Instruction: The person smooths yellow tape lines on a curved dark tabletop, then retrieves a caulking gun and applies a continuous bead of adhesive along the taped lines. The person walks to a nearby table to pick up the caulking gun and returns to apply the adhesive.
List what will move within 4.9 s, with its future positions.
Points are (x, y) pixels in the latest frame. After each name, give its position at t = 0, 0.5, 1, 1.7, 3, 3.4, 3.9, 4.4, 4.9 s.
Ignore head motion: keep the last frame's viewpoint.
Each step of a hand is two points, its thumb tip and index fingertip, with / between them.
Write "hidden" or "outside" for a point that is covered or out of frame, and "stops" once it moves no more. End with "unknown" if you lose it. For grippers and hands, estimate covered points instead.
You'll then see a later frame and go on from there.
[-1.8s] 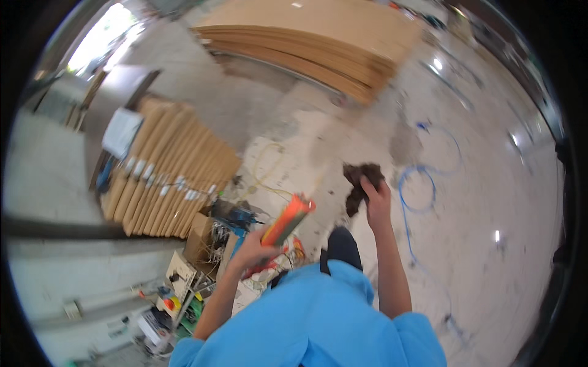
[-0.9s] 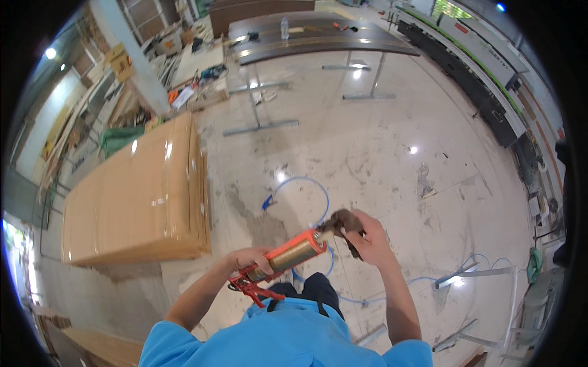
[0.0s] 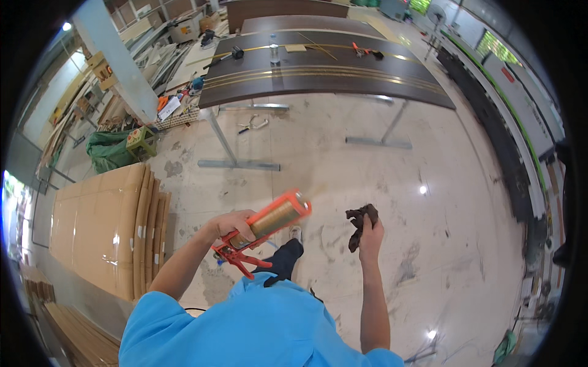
orange caulking gun with adhesive cartridge: (260, 227) (282, 114) (288, 95) (288, 108) (266, 100) (274, 97) (277, 102) (269, 119) (268, 143)
dark brown rag: (360, 223) (376, 158) (332, 113) (313, 129) stops
left hand: (255, 239)/(268, 237) (273, 120)/(289, 127) (290, 96)/(294, 100) (279, 101)/(283, 104) (239, 110)/(247, 106) (250, 106)/(257, 101) (254, 108)/(262, 104) (260, 111)/(257, 115) (259, 137)/(252, 143)
right hand: (365, 217)/(363, 215) (387, 135)/(385, 133) (337, 95)/(336, 95) (322, 115)/(310, 103) (279, 100)/(271, 101) (289, 98)/(283, 98) (293, 107)/(287, 107) (296, 119)/(291, 124) (290, 140)/(297, 145)

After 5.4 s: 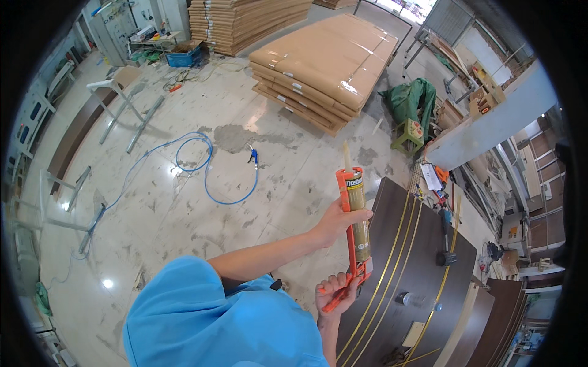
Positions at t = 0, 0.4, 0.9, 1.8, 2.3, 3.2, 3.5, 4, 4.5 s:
orange caulking gun with adhesive cartridge: (356, 231) (356, 221) (360, 226) (422, 252) (419, 248) (417, 249) (417, 251) (416, 253) (413, 256)
left hand: (369, 214)/(364, 206) (369, 205)/(365, 198) (373, 213)/(371, 207) (423, 228)/(424, 235) (420, 225)/(421, 233) (416, 227)/(417, 234) (415, 228)/(416, 235) (414, 229)/(416, 237) (412, 232)/(413, 239)
right hand: (359, 280)/(344, 286) (357, 270)/(340, 277) (355, 275)/(339, 281) (408, 272)/(402, 270) (407, 267)/(401, 266) (405, 268)/(400, 267) (405, 269)/(400, 268) (404, 271)/(400, 271) (402, 274)/(398, 274)

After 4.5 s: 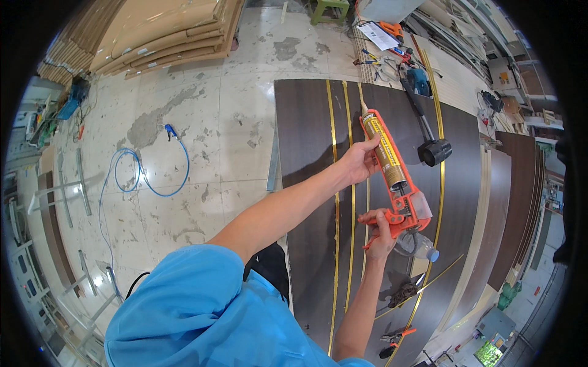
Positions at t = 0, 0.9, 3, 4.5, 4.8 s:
orange caulking gun with adhesive cartridge: (393, 174) (391, 184) (388, 210) (385, 226) (385, 230)
left hand: (377, 134)/(386, 142) (376, 143)/(386, 152) (374, 169)/(382, 178) (372, 186)/(380, 193) (371, 190)/(380, 196)
right hand: (382, 213)/(376, 213) (380, 223)/(374, 223) (375, 247)/(369, 247) (370, 260)/(367, 260) (369, 263)/(366, 263)

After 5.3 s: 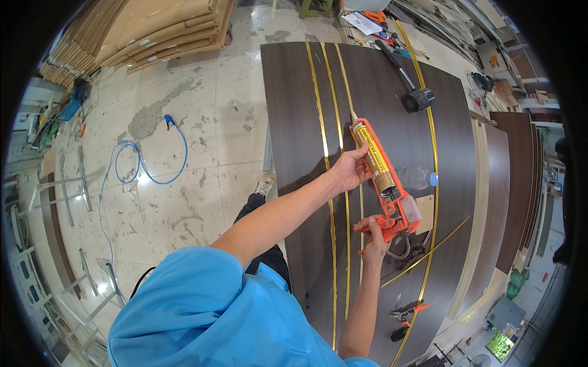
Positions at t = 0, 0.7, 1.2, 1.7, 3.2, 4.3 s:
orange caulking gun with adhesive cartridge: (384, 181) (384, 188) (384, 193) (384, 199) (383, 214) (386, 220)
left hand: (365, 141)/(375, 149) (365, 148)/(376, 156) (365, 153)/(377, 161) (365, 159)/(377, 167) (365, 175)/(378, 182) (368, 182)/(378, 187)
right hand: (373, 218)/(369, 219) (373, 225)/(370, 226) (372, 231)/(370, 231) (371, 236)/(368, 237) (372, 252)/(369, 252) (373, 258)/(369, 258)

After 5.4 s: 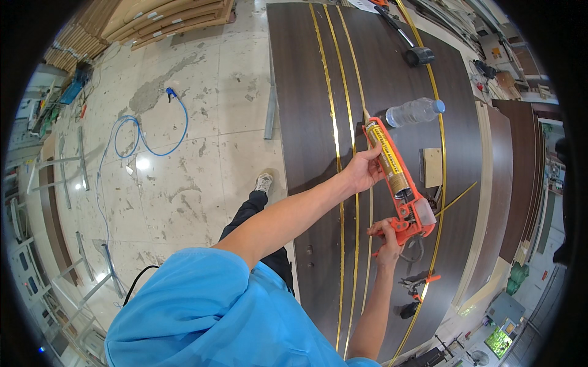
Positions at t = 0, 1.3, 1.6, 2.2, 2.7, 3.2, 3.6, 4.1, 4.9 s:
orange caulking gun with adhesive cartridge: (398, 182) (397, 192) (397, 195) (396, 198) (397, 200) (396, 203) (395, 205) (395, 208) (395, 214)
left hand: (378, 141)/(389, 149) (377, 152)/(388, 159) (376, 155)/(388, 162) (377, 158)/(388, 166) (377, 162)/(387, 169) (377, 165)/(388, 172) (378, 167)/(389, 174) (375, 170)/(387, 176) (377, 176)/(388, 183)
right hand: (387, 222)/(383, 223) (386, 232)/(383, 233) (385, 234)/(382, 235) (385, 238)/(381, 239) (385, 240)/(381, 241) (385, 243)/(380, 245) (385, 245)/(381, 247) (384, 248)/(380, 251) (383, 252)/(381, 256)

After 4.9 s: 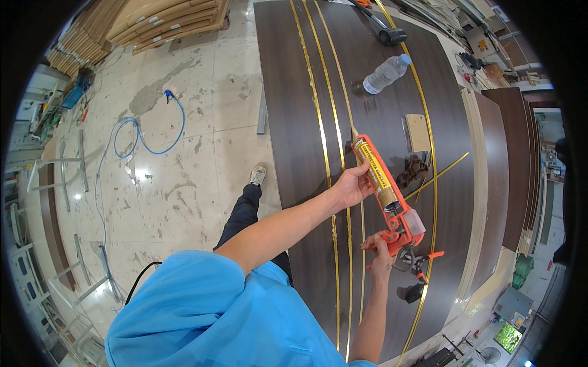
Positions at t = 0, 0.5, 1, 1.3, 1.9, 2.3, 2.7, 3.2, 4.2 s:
orange caulking gun with adhesive cartridge: (387, 195) (386, 200) (386, 201) (387, 203) (388, 211) (388, 217) (388, 225) (388, 230) (388, 240)
left hand: (366, 158)/(378, 165) (366, 162)/(378, 169) (366, 163)/(378, 171) (366, 166)/(377, 173) (367, 174)/(379, 181) (368, 180)/(380, 188) (369, 188)/(381, 194) (369, 194)/(381, 200) (369, 204)/(383, 208)
right hand: (378, 236)/(375, 240) (378, 240)/(375, 242) (378, 243)/(375, 244) (379, 244)/(377, 245) (379, 251)/(377, 252) (379, 257)/(377, 257) (379, 264)/(377, 265) (380, 269)/(377, 272) (380, 277)/(377, 280)

